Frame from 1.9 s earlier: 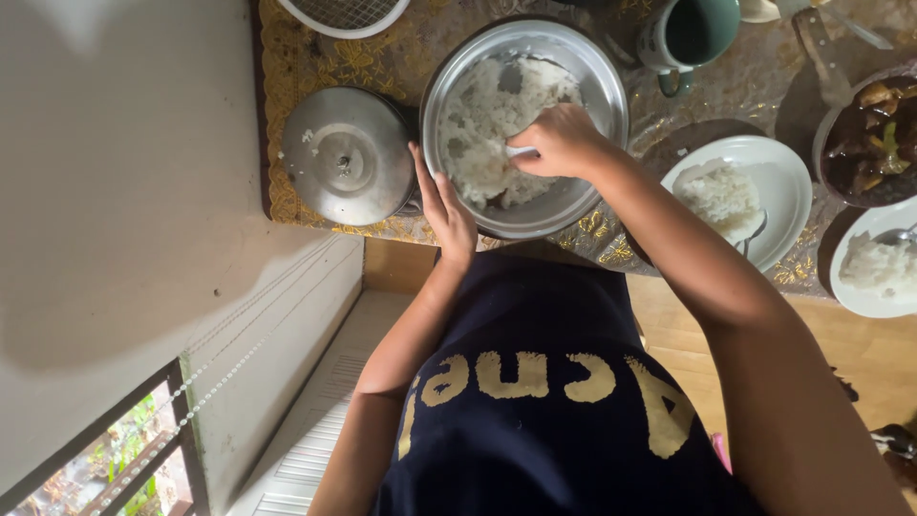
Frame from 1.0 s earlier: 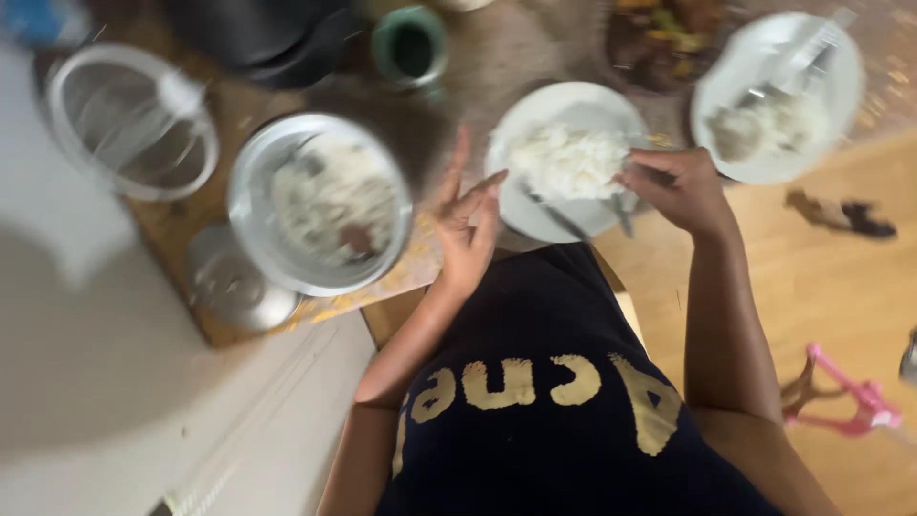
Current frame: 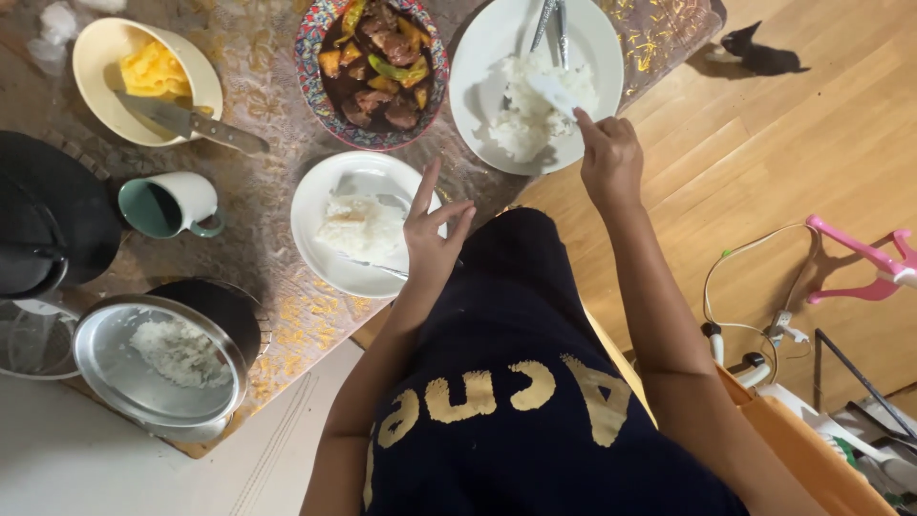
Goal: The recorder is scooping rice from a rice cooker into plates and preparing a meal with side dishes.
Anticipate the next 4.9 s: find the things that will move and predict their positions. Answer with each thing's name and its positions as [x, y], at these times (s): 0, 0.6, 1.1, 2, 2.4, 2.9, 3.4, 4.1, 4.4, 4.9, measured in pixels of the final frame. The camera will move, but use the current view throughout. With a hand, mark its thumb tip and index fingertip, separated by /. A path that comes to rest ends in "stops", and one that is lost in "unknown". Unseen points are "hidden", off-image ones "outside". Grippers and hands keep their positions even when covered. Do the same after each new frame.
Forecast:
white plastic rice paddle: [557, 96] [610, 50] [263, 234] [145, 339] [166, 317] [158, 341] [155, 359] [147, 338] [153, 340] [144, 348]
metal rice pot: [165, 358] [165, 358] [165, 358] [165, 358] [165, 358] [165, 358] [165, 358] [146, 357] stops
left hand: [470, 208]/[469, 201] [441, 211]/[440, 202] [281, 309]/[274, 316] [133, 419]/[109, 426] [117, 431]/[89, 433] [108, 435]/[80, 436] [107, 435]/[78, 436] [110, 427]/[89, 424] [114, 425]/[96, 419] [111, 425]/[88, 422]
right hand: [594, 133]/[578, 106] [614, 108]/[608, 89] [301, 255]/[295, 241] [184, 349]/[143, 335] [189, 328]/[164, 305] [197, 360]/[162, 342] [195, 377]/[158, 361] [166, 348]/[151, 328] [165, 347]/[153, 331] [157, 359]/[147, 346]

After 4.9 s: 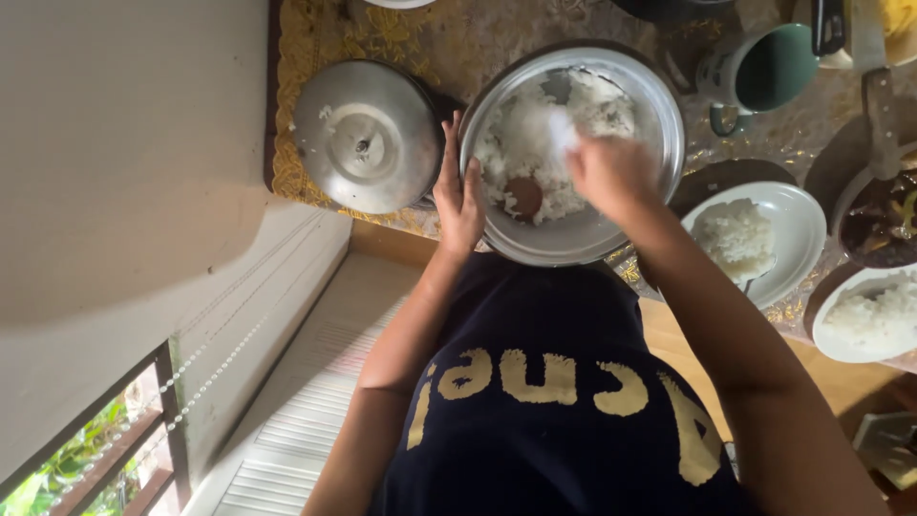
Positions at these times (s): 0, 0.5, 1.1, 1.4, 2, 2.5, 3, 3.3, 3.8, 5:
white plastic rice paddle: [565, 135] [563, 93] [517, 138] [504, 181] [533, 199] [531, 187] [562, 151] [532, 156] [534, 191] [836, 301]
metal rice pot: [572, 155] [570, 150] [570, 159] [568, 165] [573, 164] [572, 164] [569, 165] [565, 164] [565, 161] [622, 141]
round slice of pink meat: [523, 196] [523, 196] [523, 196] hidden hidden hidden [552, 171] [534, 163] hidden [794, 287]
left hand: [472, 160]/[445, 119] [473, 154]/[446, 109] [474, 157]/[447, 107] [474, 154]/[452, 107] [475, 167]/[452, 127] [475, 172]/[451, 131] [473, 171]/[450, 132] [470, 169]/[448, 130] [471, 166]/[450, 128] [805, 230]/[853, 248]
right hand: [562, 160]/[563, 135] [580, 109]/[585, 83] [540, 152]/[531, 125] [540, 188]/[526, 169] [545, 215]/[546, 193] [543, 203]/[546, 183] [577, 176]/[578, 156] [548, 165]/[552, 160] [544, 205]/[555, 203] [859, 335]/[853, 328]

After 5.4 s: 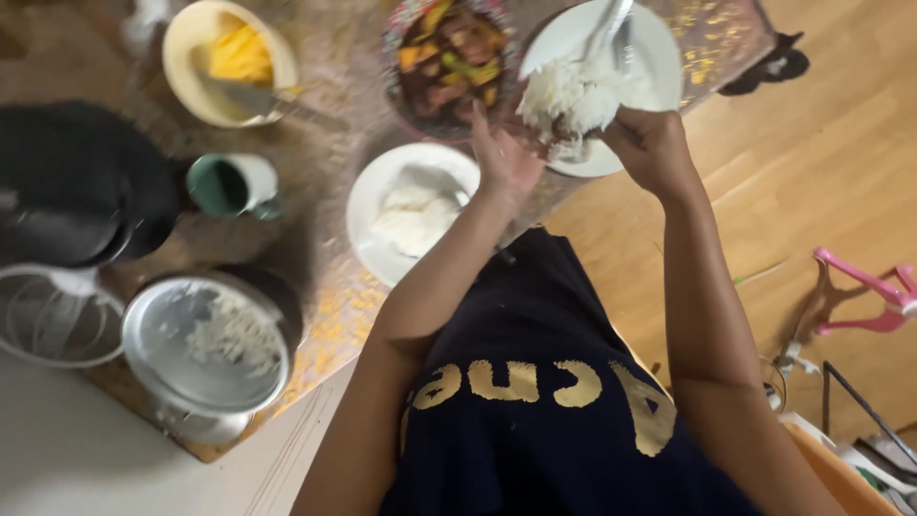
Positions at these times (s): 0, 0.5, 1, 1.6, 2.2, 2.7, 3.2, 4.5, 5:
white plastic rice paddle: [595, 109] [603, 42] outside [326, 156] [177, 326] [177, 326] hidden hidden hidden
metal rice pot: [209, 344] [209, 344] [209, 344] [209, 344] [209, 344] [209, 344] [209, 344] [233, 268] [213, 286]
round metal pot lid: [201, 424] [201, 424] [201, 424] [201, 424] [179, 379] [105, 420] [169, 310] [240, 260] [219, 281]
round slice of pink meat: [559, 132] [571, 67] [583, 3] stops
left hand: [481, 97]/[532, 73] [522, 43]/[547, 24] [531, 62]/[541, 38] [313, 251]/[323, 228] [192, 384]/[174, 389] [92, 424]/[93, 430] [182, 303]/[176, 308] [181, 349]/[189, 317] [165, 362]/[181, 322]
right hand: [603, 132]/[602, 126] [647, 70]/[635, 42] [688, 46]/[694, 15] [361, 175]/[330, 158] [211, 324]/[213, 316] [277, 294]/[271, 290] [276, 276]/[270, 268] [291, 195]/[293, 199] [264, 228]/[270, 228]

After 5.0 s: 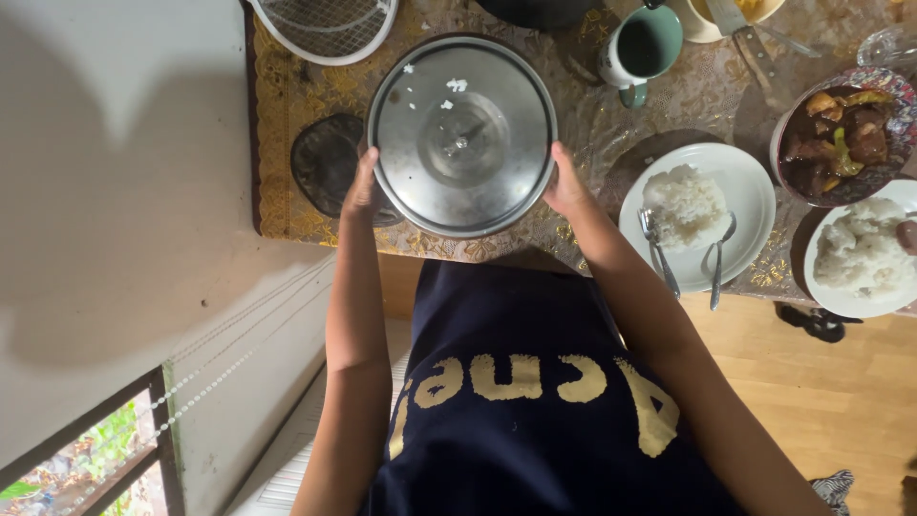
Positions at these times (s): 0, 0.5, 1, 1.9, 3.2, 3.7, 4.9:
metal rice pot: [461, 139] [459, 119] stops
round metal pot lid: [461, 138] [459, 117] stops
clear drinking glass: [888, 50] [888, 50] hidden hidden hidden [885, 61] [607, 127]
left hand: [378, 155]/[377, 128] [362, 180]/[362, 145] [523, 175]/[614, 134] [696, 228]/[687, 227] [618, 229]/[609, 219] [738, 209]/[743, 198] [586, 189]/[580, 191]
right hand: [556, 145]/[528, 141] [587, 152]/[571, 143] [606, 239]/[621, 216] [794, 230]/[810, 236] [871, 191]/[867, 204] outside [653, 154]/[645, 140]

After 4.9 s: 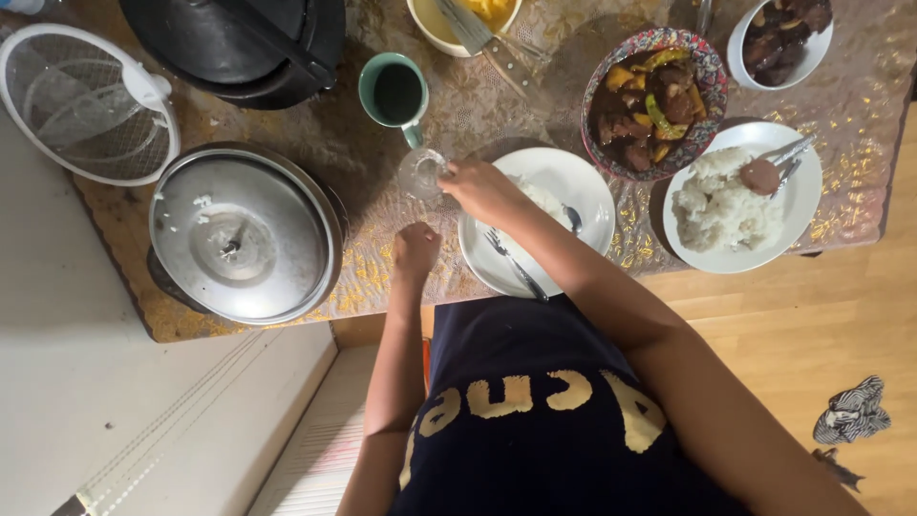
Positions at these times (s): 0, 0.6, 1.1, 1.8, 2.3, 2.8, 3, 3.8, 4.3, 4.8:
white plate with large rice portion: [742, 196] [742, 196] [742, 196] [742, 196] [742, 196] [742, 196] [742, 196] [768, 162] [788, 44] [804, 21]
round slice of pink meat: [759, 176] [759, 176] [759, 176] [759, 176] [759, 176] [759, 176] [759, 176] [803, 134] [857, 6] outside
clear drinking glass: [423, 173] [447, 173] stops
small white bowl of dark meat: [781, 40] [781, 40] [781, 40] outside outside [629, 10] stops
metal spoon: [785, 152] [785, 152] [785, 152] [785, 152] [785, 152] [785, 152] [785, 152] [843, 112] outside outside
metal fork: [788, 171] [788, 171] [788, 171] [788, 171] [788, 171] [788, 171] [788, 171] [843, 142] [887, 33] outside
left hand: [433, 234]/[429, 236] [515, 242]/[502, 244] [659, 228]/[640, 231] [703, 230]/[687, 232] [681, 239]/[668, 241] [686, 228]/[671, 226] [679, 220]/[666, 205] [698, 188]/[694, 158] [714, 33]/[733, 11] [810, 3]/outside
right hand: [457, 193]/[443, 184] [603, 139]/[601, 138] [799, 71]/[790, 72] outside/[788, 5] outside [756, 11]/[748, 24] [856, 79]/[851, 87] [856, 163]/[867, 160] [900, 77]/[894, 80] outside

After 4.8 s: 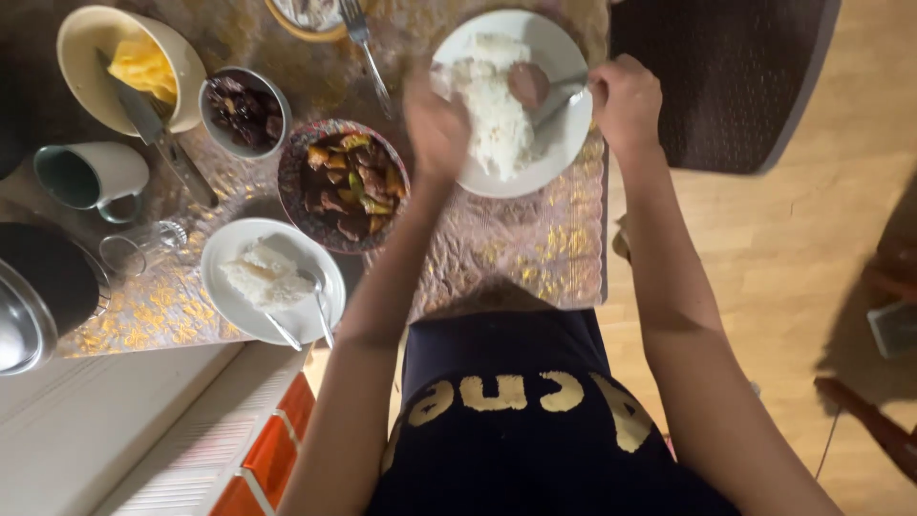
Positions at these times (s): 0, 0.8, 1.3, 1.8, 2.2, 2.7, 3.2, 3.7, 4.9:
round slice of pink meat: [527, 85] [532, 57] [546, 68] [524, 86] stops
metal spoon: [567, 83] [556, 64] [548, 59] [525, 44] [508, 55] [503, 49] [509, 50] [497, 48] [475, 37]
metal fork: [556, 106] [574, 122] [547, 147] [540, 216] [516, 191] [541, 192] [532, 153] [531, 167] [511, 160]
left hand: [459, 104]/[445, 79] [566, 135]/[567, 140] [551, 141]/[544, 150] [561, 221]/[545, 221] [547, 179]/[539, 200] [568, 185]/[558, 202] [556, 149]/[552, 159] [547, 171]/[547, 175] [364, 133]/[356, 125]
right hand: [595, 89]/[593, 87] [564, 69]/[571, 63] [564, 71]/[571, 67] [563, 31]/[564, 38] [550, 44]/[555, 43] [543, 55]/[545, 29] [550, 50]/[551, 40] [533, 38]/[538, 32] outside

